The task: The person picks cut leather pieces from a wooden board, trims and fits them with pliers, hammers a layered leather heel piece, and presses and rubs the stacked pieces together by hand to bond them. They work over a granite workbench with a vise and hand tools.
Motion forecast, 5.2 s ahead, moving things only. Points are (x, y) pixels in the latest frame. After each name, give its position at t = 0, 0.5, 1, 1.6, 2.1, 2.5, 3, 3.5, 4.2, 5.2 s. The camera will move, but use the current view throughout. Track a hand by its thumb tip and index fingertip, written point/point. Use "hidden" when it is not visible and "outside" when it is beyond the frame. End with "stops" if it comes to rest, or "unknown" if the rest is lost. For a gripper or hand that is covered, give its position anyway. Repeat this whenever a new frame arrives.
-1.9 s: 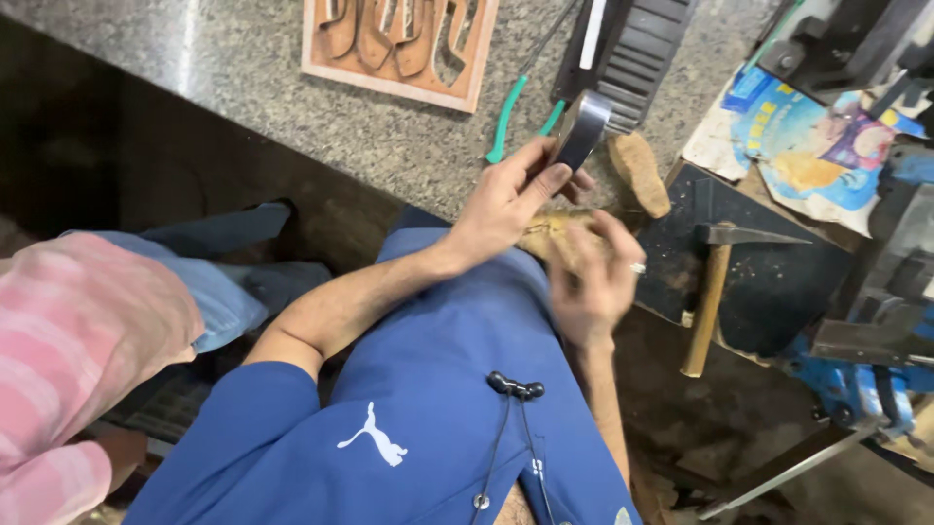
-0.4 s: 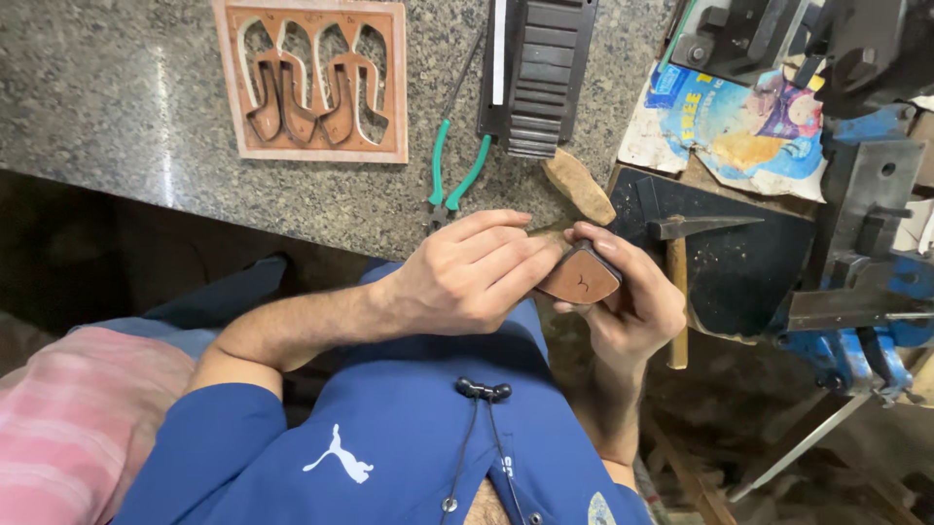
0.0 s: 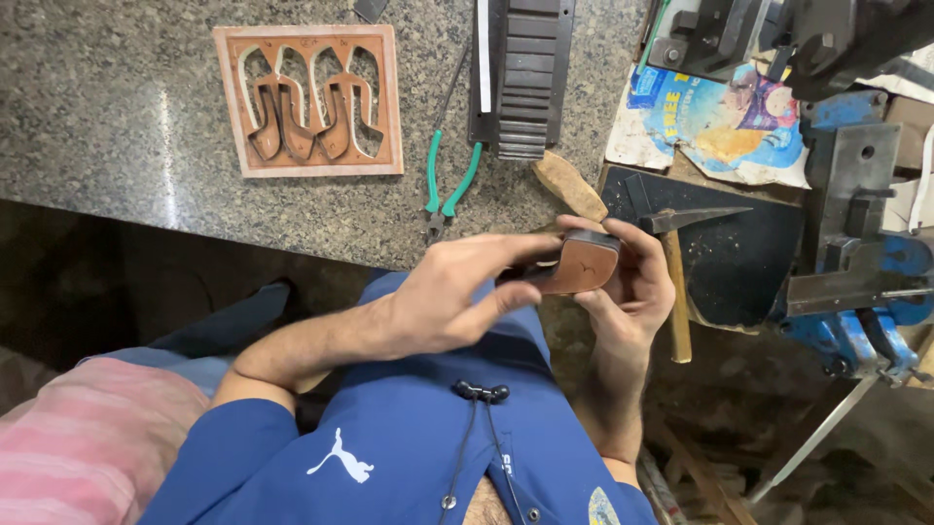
bent dark steel strip die: (578, 242) (553, 235) (545, 254) (544, 247) (557, 258) (582, 277) (632, 287) (643, 289) (605, 239) (833, 203)
brown curved template piece: (581, 267) (565, 250) (564, 269) (566, 265) (583, 270) (597, 283) (645, 298) (654, 302) (631, 254) (726, 269)
left hand: (535, 300)/(547, 238) (546, 269)/(549, 210) (534, 281)/(547, 219) (530, 274)/(542, 253) (543, 278)/(553, 256) (570, 295)/(574, 272) (613, 303)/(615, 285) (628, 311)/(630, 286) (592, 268)/(593, 245) (792, 222)/(834, 201)
right hand: (577, 287)/(614, 219) (580, 263)/(592, 215) (584, 286)/(592, 232) (539, 297)/(587, 253) (572, 285)/(609, 250) (592, 299)/(626, 264) (645, 328)/(694, 295) (648, 332)/(705, 304) (603, 274)/(643, 241) (788, 351)/(817, 347)

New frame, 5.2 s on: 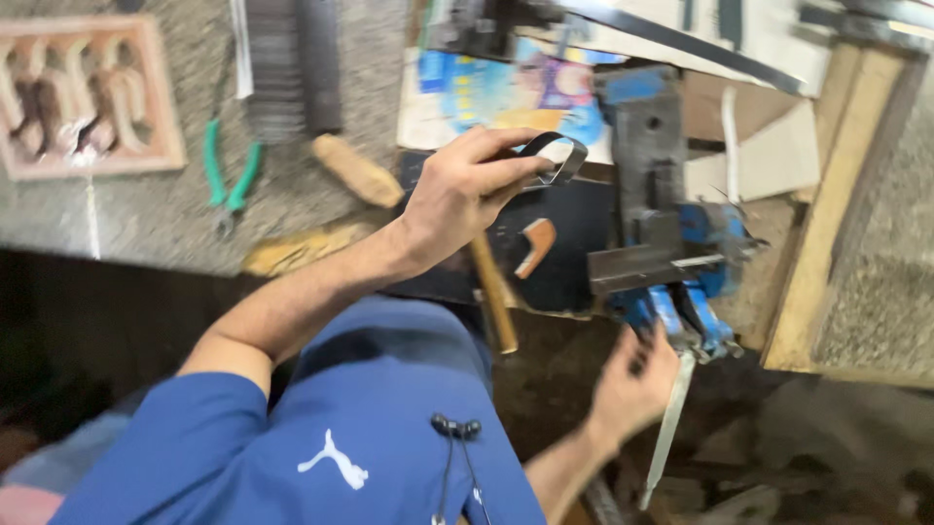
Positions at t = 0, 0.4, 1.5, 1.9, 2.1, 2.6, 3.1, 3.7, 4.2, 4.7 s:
bent dark steel strip die: (555, 157) (651, 167) (637, 155) (635, 155) (634, 156) (649, 156) (608, 213) (463, 208) (447, 233) (479, 258)
brown curved template piece: (537, 244) (537, 244) (537, 244) (537, 244) (537, 244) (537, 244) (537, 244) (494, 245) (478, 269) (496, 281)
steel lever handle of blue bender: (668, 426) (623, 427) (618, 450) (620, 448) (613, 446) (628, 444) (666, 426) stops
left hand: (529, 182)/(548, 153) (625, 183)/(639, 173) (607, 156)/(628, 155) (605, 152)/(624, 155) (605, 157)/(626, 158) (619, 156)/(625, 154) (587, 220)/(594, 226) (450, 221)/(463, 206) (429, 250)/(435, 213) (437, 281)/(466, 221)
right hand: (627, 335)/(654, 329) (607, 463)/(621, 477) (620, 506)/(634, 511) (615, 499)/(629, 502) (609, 494)/(629, 505) (616, 496)/(631, 509) (519, 277)/(551, 253) (470, 273)/(523, 212) (467, 281)/(518, 222) (481, 289)/(528, 234)

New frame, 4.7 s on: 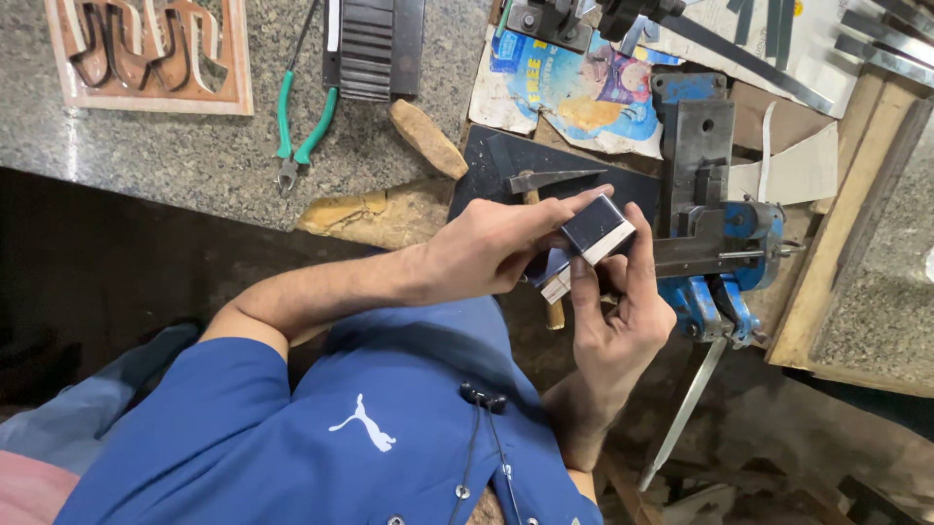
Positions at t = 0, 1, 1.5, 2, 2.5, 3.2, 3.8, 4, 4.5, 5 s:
bent dark steel strip die: (588, 227) (578, 190) (577, 205) (583, 213) (578, 228) (565, 238) (562, 241) (566, 244) (560, 241) (458, 132)
brown curved template piece: (600, 251) (572, 232) (571, 244) (596, 242) (595, 243) (587, 254) (583, 269) (581, 275) (582, 257) hidden
left hand: (532, 249)/(598, 189) (555, 233)/(575, 206) (554, 247)/(574, 222) (572, 252)/(579, 212) (566, 236)/(578, 203) (544, 242)/(595, 210) (538, 259)/(587, 232) (533, 265)/(585, 237) (532, 255)/(583, 221) (456, 151)/(465, 108)
right hand: (581, 258)/(638, 209) (546, 260)/(636, 200) (560, 273)/(603, 215) (582, 261)/(609, 222) (595, 256)/(603, 228) (586, 273)/(612, 253) (582, 282)/(611, 265) (581, 287)/(612, 271) (575, 266)/(599, 246) (536, 209)/(559, 189)

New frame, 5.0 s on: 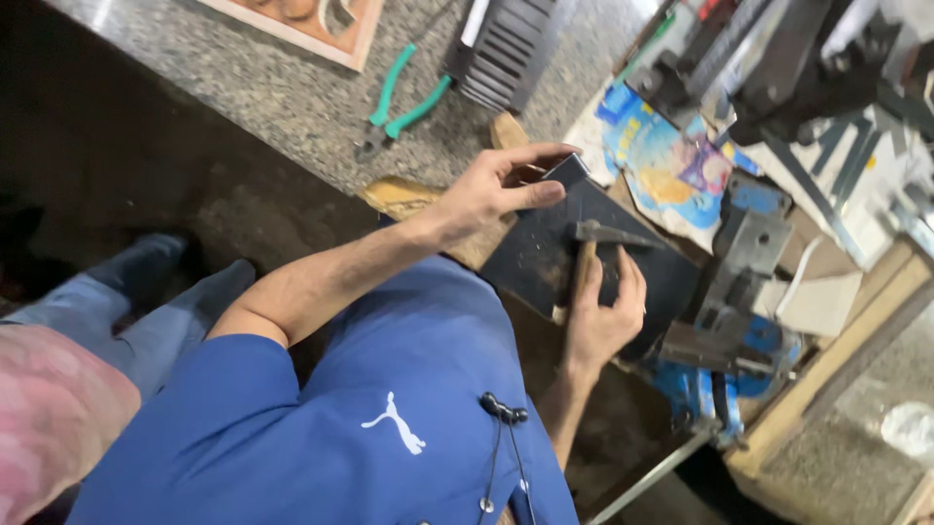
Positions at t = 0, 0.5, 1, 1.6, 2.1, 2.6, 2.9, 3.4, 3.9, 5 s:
bent dark steel strip die: (563, 175) (496, 102) (502, 133) (506, 136) (507, 137) (507, 140) (484, 133) (517, 167) (528, 183) (580, 221)
brown curved template piece: hidden hidden hidden (497, 136) (498, 136) (497, 141) (497, 144) (528, 184) (545, 189) (562, 231)
wooden-handled hammer: (585, 270) (582, 283) (576, 210) (544, 95) (494, 44) (527, 93) (583, 192) (572, 255) stops
left hand: (558, 194)/(575, 154) (484, 123)/(488, 96) (495, 153)/(482, 143) (500, 152)/(489, 140) (500, 154)/(488, 136) (498, 157)/(489, 141) (483, 154)/(500, 151) (505, 194)/(531, 204) (527, 202)/(572, 186) (546, 197)/(537, 199)
right hand: (592, 264)/(620, 253) (568, 293)/(583, 287) (564, 255)/(598, 218) (562, 194)/(596, 129) (540, 178)/(561, 105) (554, 206)/(582, 149) (588, 261)/(626, 224) (601, 270)/(618, 249) (493, 252)/(589, 213) (637, 236)/(626, 209)

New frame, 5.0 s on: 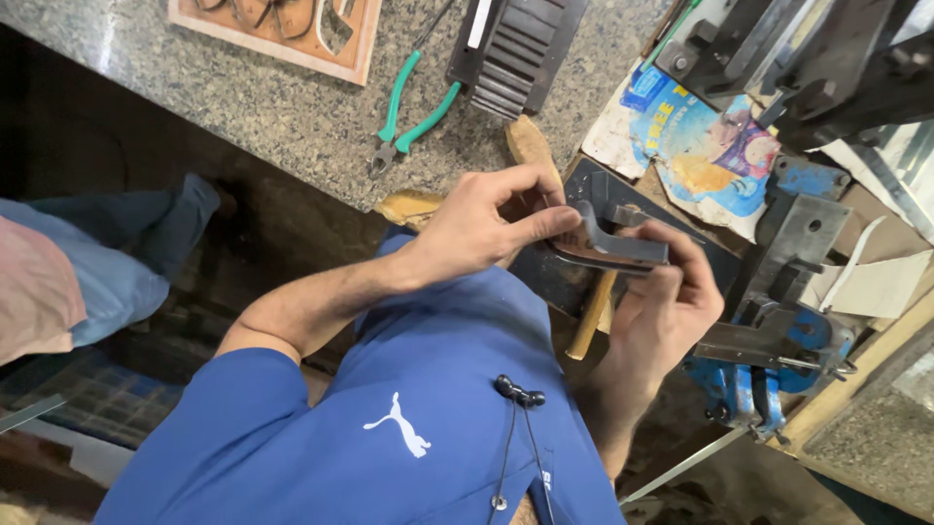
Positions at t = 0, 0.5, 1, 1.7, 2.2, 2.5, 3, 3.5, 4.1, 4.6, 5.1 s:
bent dark steel strip die: (606, 242) (598, 231) (603, 244) (602, 261) (570, 191) (516, 88) (510, 69) (542, 57) (555, 48) (559, 47) (550, 109)
brown curved template piece: (587, 254) (592, 243) (603, 259) (592, 284) (562, 192) (546, 142) (521, 65) hidden hidden hidden (560, 129)
wooden-handled hammer: (598, 292) (598, 292) (598, 292) (598, 292) (598, 292) (613, 262) (615, 266) (595, 193) (578, 170) (576, 158) (624, 258)
left hand: (567, 221)/(558, 218) (558, 228)/(574, 194) (559, 256)/(592, 216) (549, 273)/(608, 221) (547, 243)/(575, 146) (532, 142)/(502, 63) (513, 71)/(499, 42) (540, 67)/(538, 43) (554, 70)/(544, 36) (557, 71)/(551, 37) (553, 115)/(565, 84)
right hand: (669, 262)/(657, 223) (650, 261)/(654, 221) (658, 269)/(666, 235) (655, 268)/(665, 229) (621, 232)/(649, 193) (595, 255)/(645, 234) (614, 266)/(614, 241) (579, 225)/(625, 176) (565, 200)/(589, 185) (578, 190)/(596, 139) (618, 272)/(645, 240)

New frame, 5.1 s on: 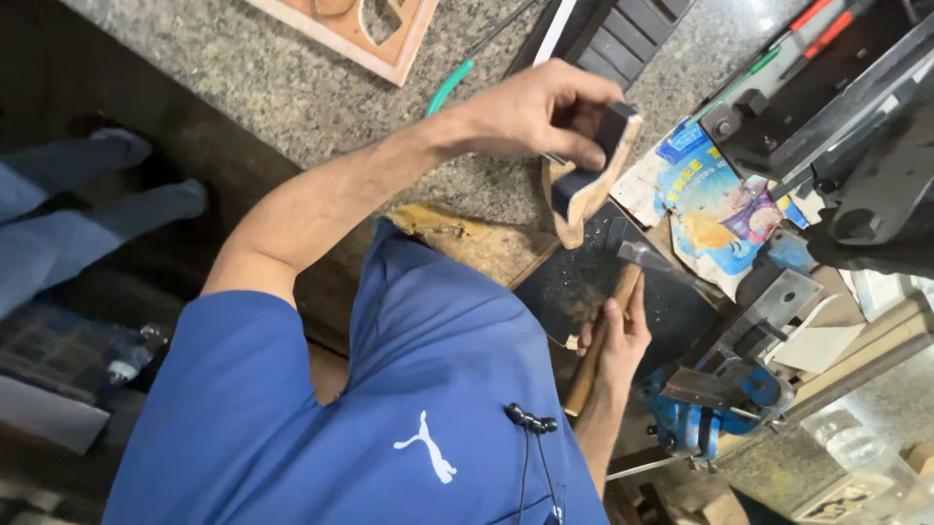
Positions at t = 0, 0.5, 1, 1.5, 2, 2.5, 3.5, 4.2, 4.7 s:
bent dark steel strip die: (595, 157) (628, 283) (668, 300) (671, 324) (676, 327) (663, 325) (670, 263) (664, 282) outside
brown curved template piece: (601, 181) (628, 308) (665, 320) (665, 341) (669, 346) (661, 342) (675, 308) (625, 287) (635, 279)
wooden-handled hammer: (619, 299) (608, 369) stops
left hand: (598, 165)/(616, 135) (631, 302)/(674, 273) (611, 328)/(643, 283) (607, 340)/(643, 296) (611, 348)/(633, 309) (604, 340)/(614, 316) (617, 291)/(624, 281) (612, 288)/(619, 292) (856, 330)/(904, 345)
right hand: (607, 305)/(636, 276) (615, 320)/(664, 276) (643, 324)/(676, 283) (642, 343)/(661, 309) (646, 351)/(665, 316) (634, 344)/(653, 305) (650, 342)/(654, 311) (569, 278)/(607, 277) (591, 286)/(620, 276)

